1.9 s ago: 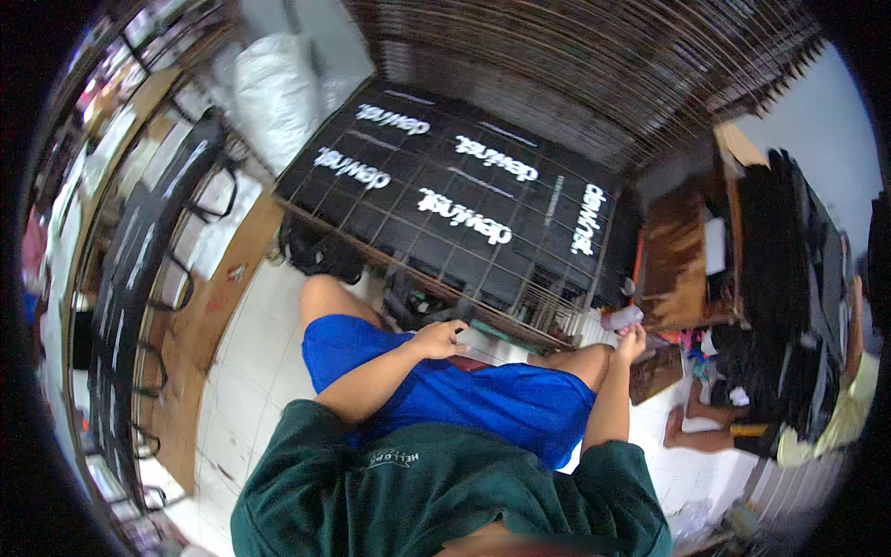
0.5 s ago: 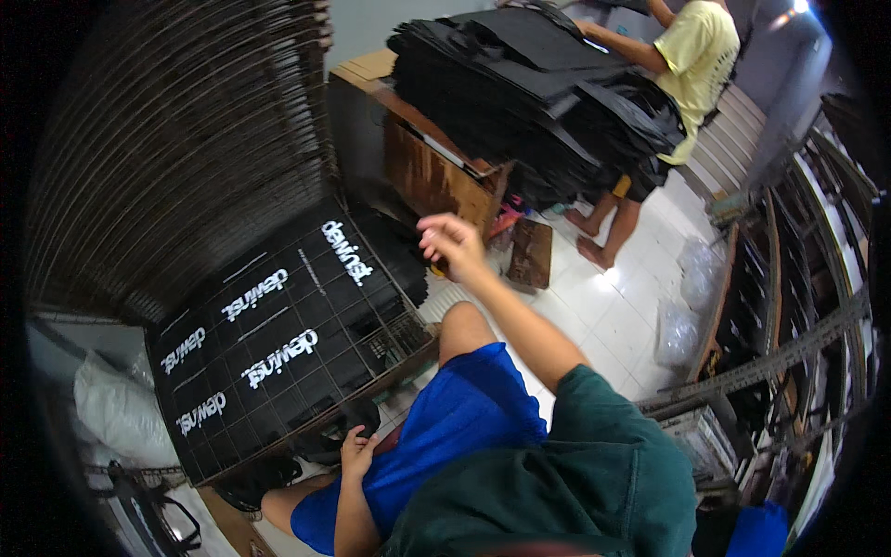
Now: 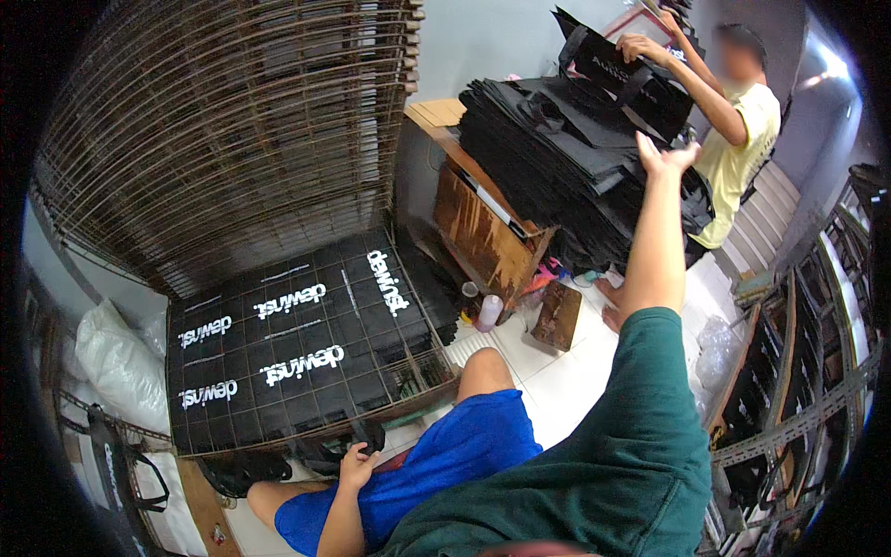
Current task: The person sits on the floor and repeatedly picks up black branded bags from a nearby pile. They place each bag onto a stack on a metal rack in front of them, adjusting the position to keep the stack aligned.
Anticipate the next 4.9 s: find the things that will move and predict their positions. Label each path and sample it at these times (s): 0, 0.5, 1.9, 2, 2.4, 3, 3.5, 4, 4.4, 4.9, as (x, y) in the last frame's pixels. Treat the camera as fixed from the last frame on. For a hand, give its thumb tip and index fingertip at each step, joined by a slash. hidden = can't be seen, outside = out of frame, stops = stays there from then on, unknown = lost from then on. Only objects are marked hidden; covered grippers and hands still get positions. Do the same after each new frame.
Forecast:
black dewinst tote bag: (626, 77) (565, 93) (185, 339) (202, 340) (201, 338) stops
left hand: (378, 456)/(364, 447) (404, 381)/(399, 367) (164, 407)/(164, 405) (175, 400)/(166, 405) (176, 400)/(165, 403) (178, 399)/(167, 401) (204, 441)/(191, 439) (334, 458)/(317, 436) (374, 454)/(354, 429) (386, 457)/(372, 444)
right hand: (700, 143)/(657, 143) (666, 79)/(664, 72) (238, 342)/(240, 322) (245, 340)/(252, 320) (247, 337)/(258, 315) (250, 333)/(252, 318) (298, 358)/(298, 341) (377, 421)/(366, 410) (420, 400)/(415, 389) (412, 403)/(408, 392)

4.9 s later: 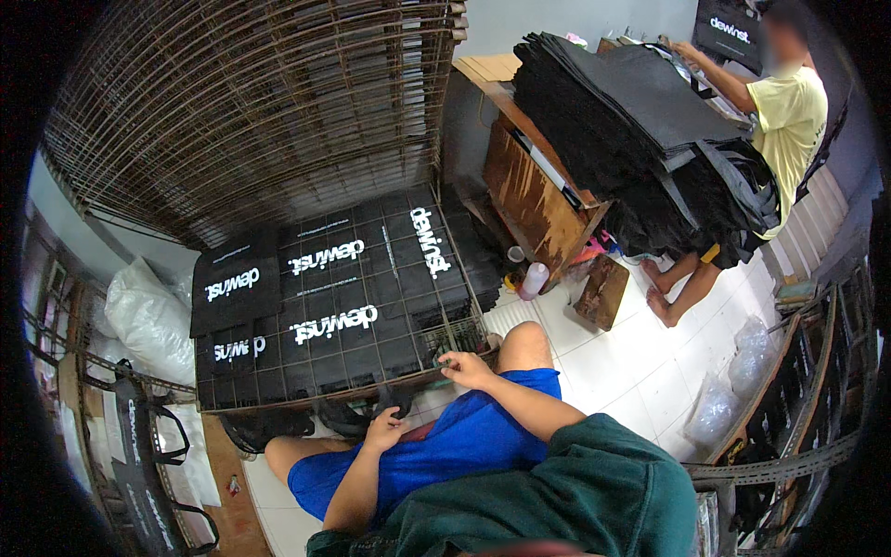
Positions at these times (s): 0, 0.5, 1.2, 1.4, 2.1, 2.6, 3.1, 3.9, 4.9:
black dewinst tote bag: hidden hidden hidden hidden (683, 42) (654, 105) (248, 303) (232, 365) (230, 356)
left hand: (410, 425)/(397, 409) (413, 429)/(401, 413) (416, 426)/(402, 410) (415, 429)/(400, 410) (412, 421)/(398, 404) (436, 329)/(479, 317) (150, 381)/(162, 370) (225, 436)/(214, 425) (226, 429)/(214, 418)
right hand: (443, 372)/(441, 360) (444, 350)/(454, 365) (460, 345)/(471, 368) (537, 278)/(495, 281) (791, 157)/(744, 139) (721, 48)/(712, 23) (197, 209)/(199, 199) (293, 374)/(296, 345) (294, 365)/(303, 342)

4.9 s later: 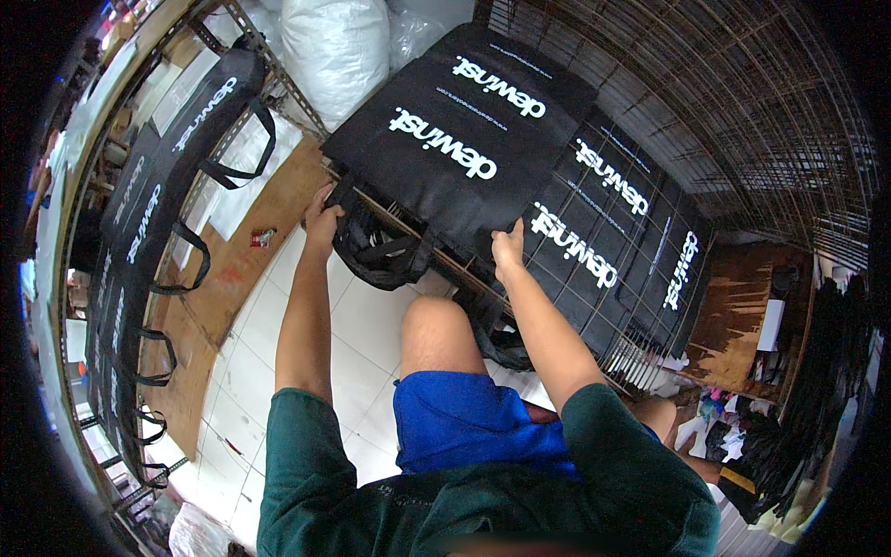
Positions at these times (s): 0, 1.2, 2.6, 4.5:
black dewinst tote bag: (437, 153) (453, 165) (437, 154) (416, 145)
left hand: (339, 211)/(334, 186) (559, 421)/(567, 386) (419, 208)/(393, 209) (451, 319)/(453, 301)
right hand: (495, 233)/(520, 219) (613, 382)/(617, 371) (665, 418)/(664, 418) (657, 426)/(660, 422)

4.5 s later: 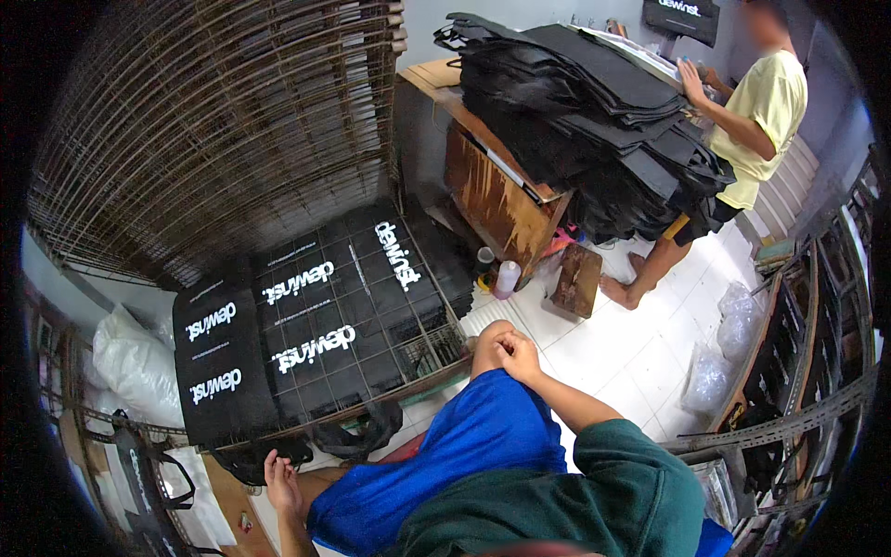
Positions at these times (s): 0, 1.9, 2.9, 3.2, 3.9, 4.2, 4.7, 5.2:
black dewinst tote bag: hidden (434, 260) (257, 267) (265, 281) (288, 282) (287, 283) (290, 281) (299, 282)
left hand: (282, 461)/(277, 452) (352, 397)/(424, 374) (197, 335)/(207, 325) (245, 355)/(240, 345) (274, 354)/(264, 350) (288, 368)/(276, 367) (296, 375)/(288, 370) (313, 400)/(283, 393)

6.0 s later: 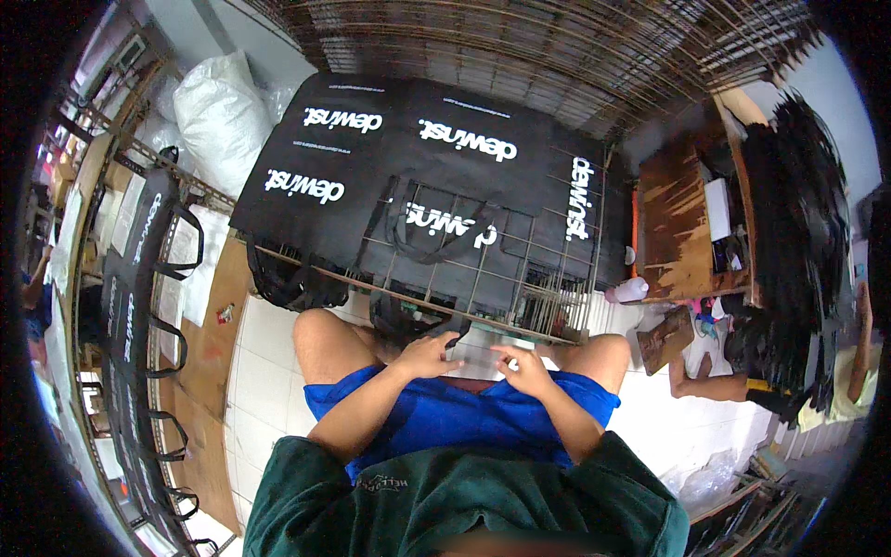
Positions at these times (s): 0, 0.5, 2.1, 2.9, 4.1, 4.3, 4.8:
black dewinst tote bag: hidden hidden (797, 398) (432, 215) (438, 225) stops
left hand: (463, 368)/(458, 337) (447, 364)/(440, 334) (564, 314)/(679, 360) (340, 308)/(328, 259) (388, 319)/(378, 296) (385, 322)/(374, 299) (382, 324)/(372, 300)
right hand: (499, 362)/(496, 346) (516, 339)/(517, 324) unknown

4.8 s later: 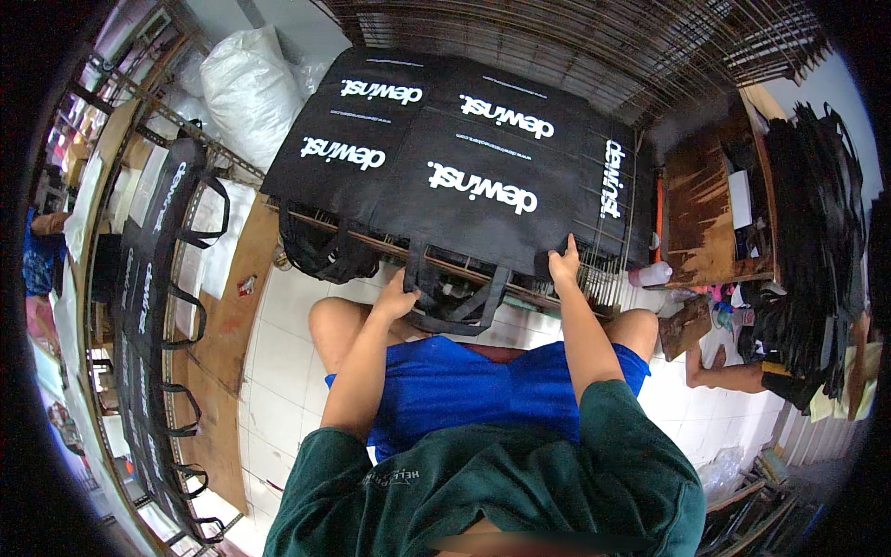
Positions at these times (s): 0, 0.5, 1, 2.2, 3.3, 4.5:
black dewinst tote bag: (479, 195) (480, 195) (497, 199) stops
black dewinst tote bag: hidden hidden hidden hidden (861, 223) (712, 305)
left hand: (419, 291)/(409, 268) (423, 292)/(398, 260) (491, 346)/(472, 338) (510, 358)/(498, 324) (500, 328)/(481, 289) (527, 350)/(549, 296)
right hand: (554, 252)/(574, 235) (552, 251)/(580, 233) (554, 289)/(572, 266) (704, 317)/(718, 300) unknown

